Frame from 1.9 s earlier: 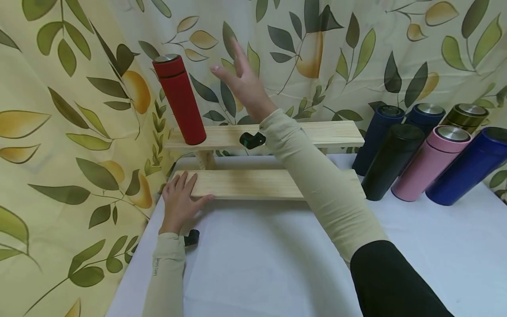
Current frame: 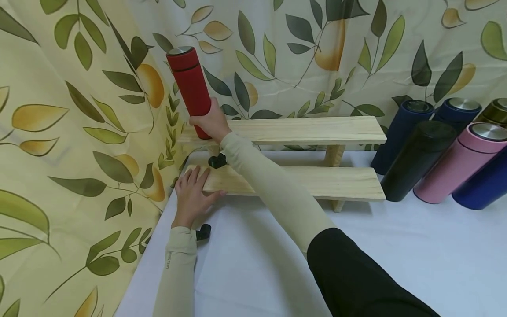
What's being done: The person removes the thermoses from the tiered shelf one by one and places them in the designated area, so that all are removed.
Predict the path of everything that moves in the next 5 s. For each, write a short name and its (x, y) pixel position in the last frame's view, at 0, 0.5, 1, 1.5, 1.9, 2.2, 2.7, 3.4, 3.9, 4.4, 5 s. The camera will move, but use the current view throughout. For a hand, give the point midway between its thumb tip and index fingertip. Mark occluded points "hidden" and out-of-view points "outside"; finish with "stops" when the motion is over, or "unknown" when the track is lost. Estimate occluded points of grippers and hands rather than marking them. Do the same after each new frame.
red thermos with silver top: (193, 92) (194, 91) (203, 85) (214, 90) (234, 93) (254, 97) (285, 107) (337, 126) (376, 138) (423, 146) (449, 166)
right hand: (205, 111) (208, 108) (214, 105) (224, 111) (241, 114) (258, 118) (286, 127) (331, 145) (365, 154) (403, 160) (428, 177)

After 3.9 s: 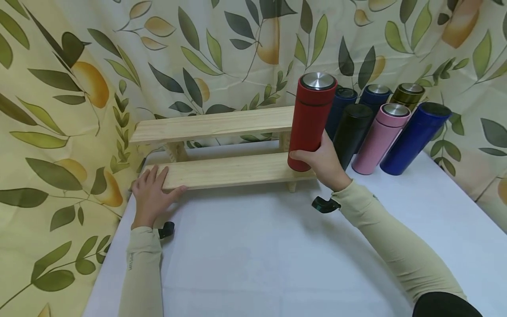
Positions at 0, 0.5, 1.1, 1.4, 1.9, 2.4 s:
red thermos with silver top: (310, 122) (344, 126) (366, 142) (367, 148) (366, 156) hidden
right hand: (305, 138) (334, 140) (355, 153) (359, 157) (358, 161) unknown

